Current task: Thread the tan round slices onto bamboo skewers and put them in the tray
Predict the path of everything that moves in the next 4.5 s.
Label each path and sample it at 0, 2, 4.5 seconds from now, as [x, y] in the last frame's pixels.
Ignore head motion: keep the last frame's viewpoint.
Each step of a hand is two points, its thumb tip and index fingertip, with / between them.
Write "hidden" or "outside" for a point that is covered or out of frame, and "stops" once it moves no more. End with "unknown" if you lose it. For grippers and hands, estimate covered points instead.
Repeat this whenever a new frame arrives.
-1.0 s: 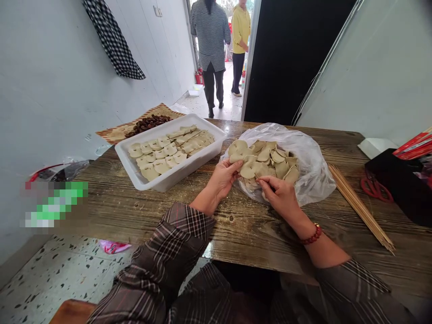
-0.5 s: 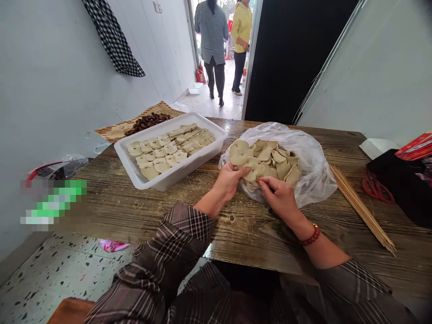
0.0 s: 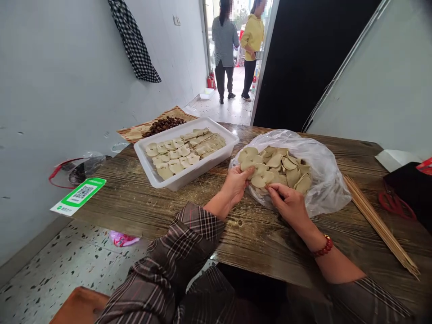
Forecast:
bamboo skewer loaded with tan slices: [260, 176] [186, 138] hidden
right hand: [270, 190]/[266, 191] [197, 140]/[192, 141] [398, 187]/[392, 180]

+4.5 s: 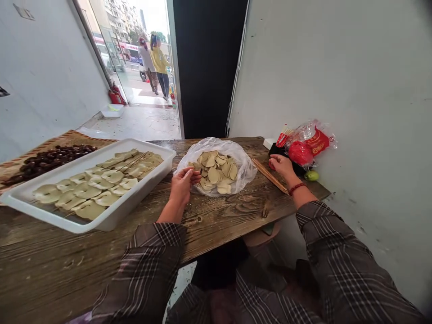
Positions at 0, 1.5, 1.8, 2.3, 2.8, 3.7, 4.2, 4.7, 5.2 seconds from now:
bamboo skewer: hidden [264, 152] [234, 163] [234, 177] [236, 181] [224, 167] [213, 177] [211, 182] [211, 184]
tan round slice: hidden hidden hidden hidden hidden [203, 167] [195, 172] [191, 171] [191, 170]
left hand: [194, 169]/[193, 169] [197, 171]/[196, 174] [199, 173]/[198, 173] [207, 175]/[207, 173] [211, 177]/[207, 176] [205, 165]/[196, 167] [197, 171]/[193, 172] [193, 169]/[188, 169] [191, 169]/[187, 169]
right hand: [270, 159]/[268, 156] [262, 155]/[263, 153] [235, 163]/[234, 162] [228, 167]/[222, 165] [229, 166]/[222, 165] [224, 169]/[216, 166] [217, 179]/[208, 178] [217, 185]/[209, 184] [216, 187]/[208, 186]

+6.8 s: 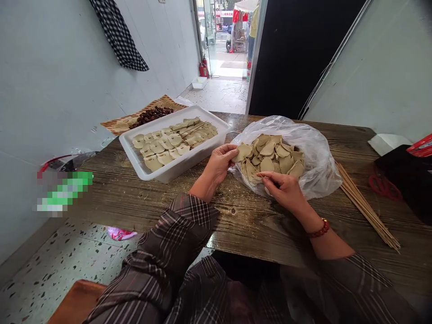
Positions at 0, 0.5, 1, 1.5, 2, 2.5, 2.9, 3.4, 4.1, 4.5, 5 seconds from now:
bamboo skewer: [259, 175] [259, 174] [259, 174] [260, 172] [261, 173] [263, 169] [284, 159] [280, 159] stops
tan round slice: [242, 152] [245, 153] [249, 152] [258, 162] [254, 158] [263, 163] [283, 152] [279, 154] [278, 154] stops
left hand: [242, 151]/[239, 150] [244, 153]/[242, 152] [248, 156]/[245, 154] [254, 164]/[252, 151] [257, 158]/[250, 163] [265, 165]/[257, 172] [255, 170]/[257, 168] [254, 172]/[256, 174] [247, 163]/[248, 157] [239, 156]/[242, 156] [243, 164]/[246, 165]
right hand: [264, 180]/[256, 176] [264, 179]/[256, 176] [263, 178]/[256, 175] [264, 176]/[258, 175] [263, 175]/[258, 177] [264, 175]/[260, 177] [285, 163]/[279, 163] [280, 163]/[276, 166] stops

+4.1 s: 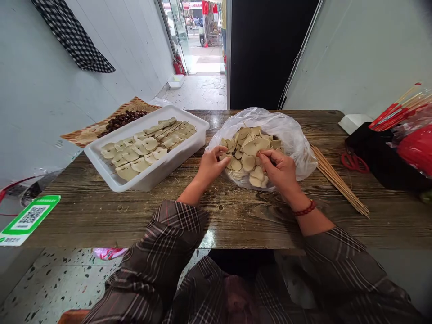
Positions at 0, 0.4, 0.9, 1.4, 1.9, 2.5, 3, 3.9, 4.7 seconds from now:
bamboo skewer: [259, 153] [258, 153] [257, 154] [248, 163] [242, 170] stops
tan round slice: [257, 147] [255, 147] [254, 148] [245, 159] [239, 166] stops
tan round slice: [226, 157] [224, 152] [228, 157] [216, 145] [214, 144] [219, 145] [218, 147] stops
left hand: [229, 159]/[229, 153] [220, 154]/[223, 153] [225, 161]/[229, 161] [214, 145]/[210, 143] [213, 144]/[207, 143] [220, 146]/[215, 147] stops
right hand: [260, 156]/[256, 158] [259, 156]/[255, 159] [257, 158]/[254, 159] [250, 167]/[246, 169] [245, 174]/[242, 176] stops

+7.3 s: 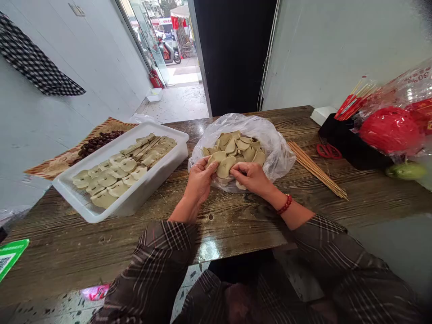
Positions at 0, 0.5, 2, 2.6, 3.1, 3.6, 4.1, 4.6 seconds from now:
bamboo skewer: [230, 169] [250, 141] [251, 138] [235, 165] [236, 179] stops
tan round slice: [227, 167] [250, 143] [252, 140] [232, 163] [233, 178] stops
tan round slice: [217, 159] [244, 134] [249, 130] [223, 158] [222, 174] stops
tan round slice: hidden hidden [223, 156] [206, 158] [198, 158] [200, 157] stops
left hand: [221, 163]/[218, 159] [234, 180]/[235, 179] [221, 153]/[217, 154] [205, 159]/[200, 157] [199, 157]/[197, 157] [198, 156]/[196, 156] [197, 157]/[196, 156] [202, 160]/[203, 158]
right hand: [231, 171]/[232, 178] [253, 149]/[250, 153] [255, 145]/[251, 152] [237, 167]/[237, 173] [239, 182]/[240, 188] stops

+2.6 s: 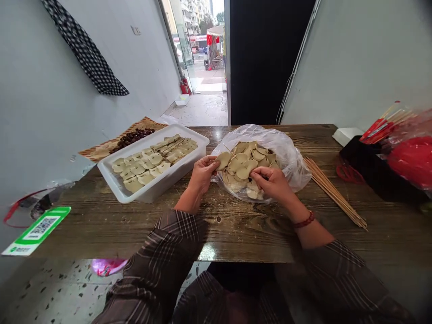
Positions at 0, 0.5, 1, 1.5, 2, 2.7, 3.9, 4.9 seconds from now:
bamboo skewer: [249, 172] [248, 185] [248, 185] [247, 186] [247, 186] [247, 186] [245, 183] [246, 181]
tan round slice: [246, 169] [245, 183] [246, 183] [245, 184] [245, 183] [245, 183] [244, 181] [244, 179]
tan round slice: [238, 164] [236, 179] [237, 178] [237, 178] [237, 178] [237, 178] [235, 175] [238, 172]
left hand: [222, 162]/[218, 160] [217, 159]/[215, 159] [216, 159]/[214, 158] [215, 159]/[214, 158] [219, 162]/[220, 161] [216, 160]/[216, 160] [221, 162]/[220, 160] [231, 165]/[231, 162]
right hand: [251, 174]/[250, 179] [251, 188]/[251, 194] [251, 189]/[250, 193] [251, 188]/[251, 194] [250, 189]/[250, 194] [251, 189]/[249, 193] [249, 187]/[248, 192] [249, 183]/[249, 190]

